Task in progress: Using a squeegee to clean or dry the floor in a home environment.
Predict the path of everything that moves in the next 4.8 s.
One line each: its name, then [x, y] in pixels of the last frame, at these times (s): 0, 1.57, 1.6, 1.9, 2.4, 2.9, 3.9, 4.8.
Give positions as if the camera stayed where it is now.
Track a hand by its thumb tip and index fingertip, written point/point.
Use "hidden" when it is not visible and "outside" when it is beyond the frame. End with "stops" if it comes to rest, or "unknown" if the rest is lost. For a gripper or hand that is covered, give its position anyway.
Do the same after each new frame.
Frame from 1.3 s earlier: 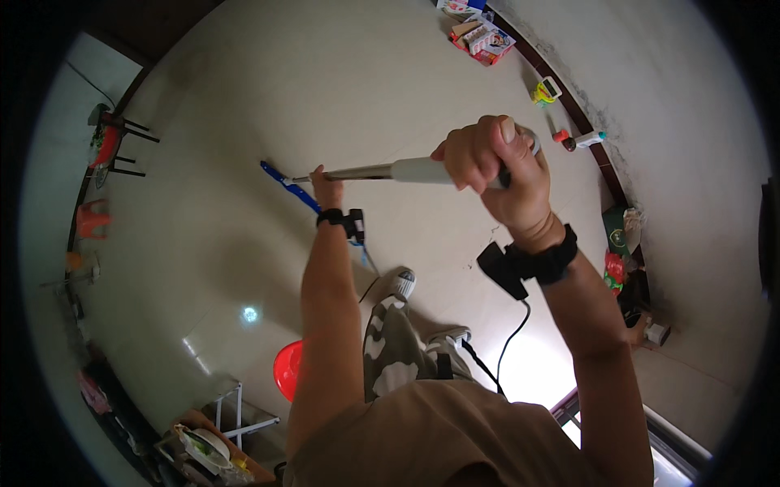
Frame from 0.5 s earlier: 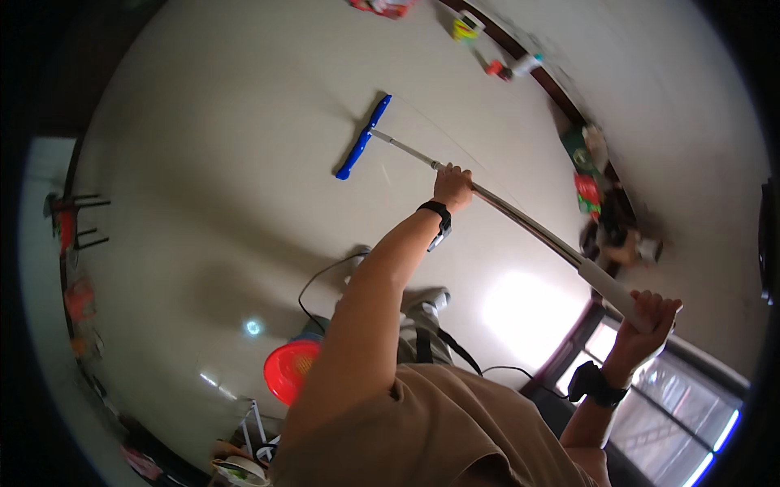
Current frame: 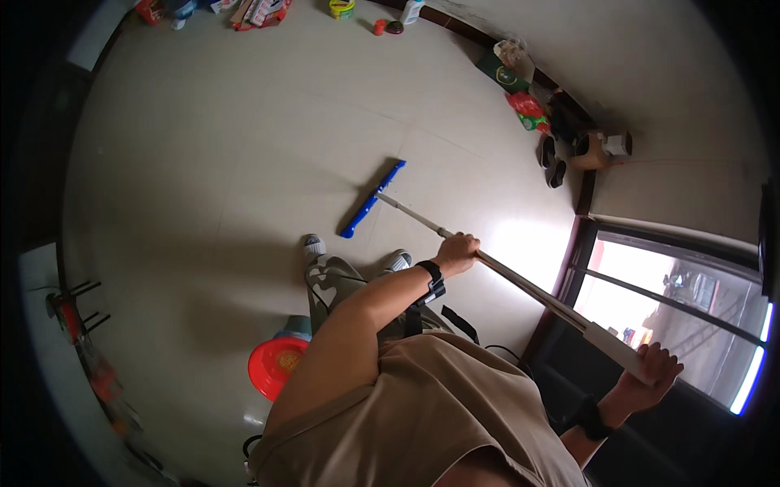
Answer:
blue floor squeegee with long metal handle: [494, 264] [450, 296] [462, 301] [533, 345] [493, 349] [378, 349] [547, 379] [540, 427]
left hand: [472, 247]/[472, 247] [413, 266]/[411, 266] [424, 271]/[423, 271] [516, 329]/[516, 329] [455, 318]/[451, 320] [349, 316]/[342, 314] [523, 342]/[522, 342] [510, 393]/[511, 393]
right hand: [681, 360]/[659, 374] [580, 355]/[570, 366] [588, 360]/[576, 370] [636, 422]/[625, 430] [619, 392]/[607, 401] [506, 381]/[501, 391] [597, 451]/[585, 456] outside

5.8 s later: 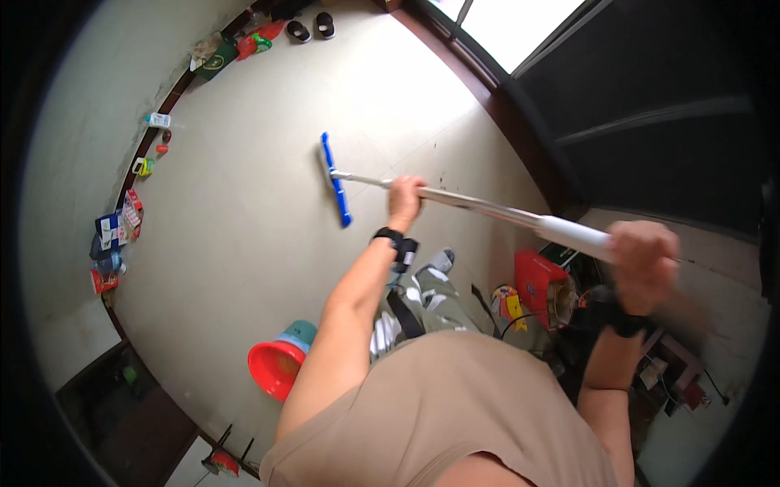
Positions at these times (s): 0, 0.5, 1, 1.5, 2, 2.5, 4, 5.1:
blue floor squeegee with long metal handle: [451, 198] [476, 196] [491, 199] [348, 87] [389, 49] [417, 54] [503, 105] [491, 74]
left hand: [402, 192]/[406, 192] [472, 200]/[476, 197] [462, 181]/[465, 181] [333, 112]/[321, 108] [393, 87]/[393, 88] [399, 70]/[402, 71] [494, 147]/[492, 144] [495, 106]/[484, 104]
right hand: [631, 255]/[615, 271] [662, 337]/[640, 355] [663, 324]/[643, 328] [425, 27]/[438, 50] [545, 8]/[546, 33] [559, 52]/[553, 75] [737, 143]/[730, 179] [684, 79]/[663, 98]

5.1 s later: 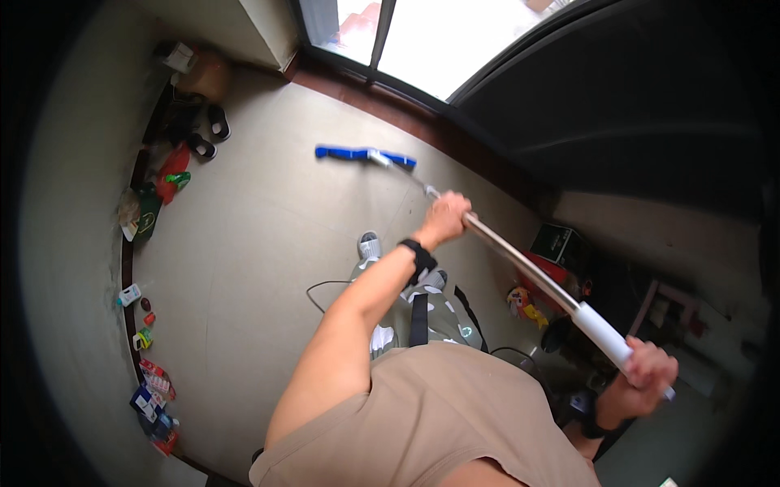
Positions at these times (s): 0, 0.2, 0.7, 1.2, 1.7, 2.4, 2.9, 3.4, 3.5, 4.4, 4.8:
blue floor squeegee with long metal handle: [483, 231] [463, 185] [467, 186] [476, 225] [407, 157] [378, 153] [290, 114] [307, 147] [285, 147] [198, 215] [225, 187]
left hand: [470, 200]/[459, 200] [457, 175]/[447, 175] [455, 166]/[447, 167] [470, 205]/[458, 206] [414, 156]/[405, 162] [375, 147]/[373, 149] [313, 104]/[304, 108] [317, 133]/[312, 139] [292, 134]/[289, 139] [213, 212]/[207, 219] [253, 178]/[252, 180]
right hand: [657, 359]/[636, 363] [638, 320]/[619, 333] [618, 313]/[602, 320] [686, 339]/[666, 355] [634, 275]/[633, 306] [598, 239]/[597, 262] [352, 172]/[378, 180] [464, 162]/[477, 172] [394, 177]/[412, 185] [180, 195]/[217, 189] [280, 69]/[324, 108]

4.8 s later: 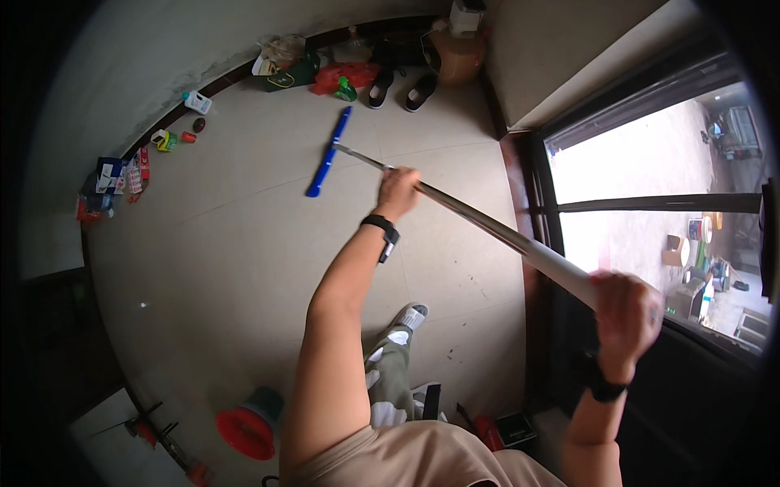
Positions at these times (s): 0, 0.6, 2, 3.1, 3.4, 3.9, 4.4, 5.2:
blue floor squeegee with long metal handle: [439, 197] [574, 363] [381, 208] [465, 450] [369, 454] [357, 401] [424, 429] [353, 372]
left hand: [425, 191]/[424, 192] [555, 330]/[552, 326] [362, 188]/[366, 185] [472, 384]/[462, 384] [357, 386]/[351, 393] [373, 344]/[370, 345] [428, 369]/[420, 370] [371, 319]/[370, 315]

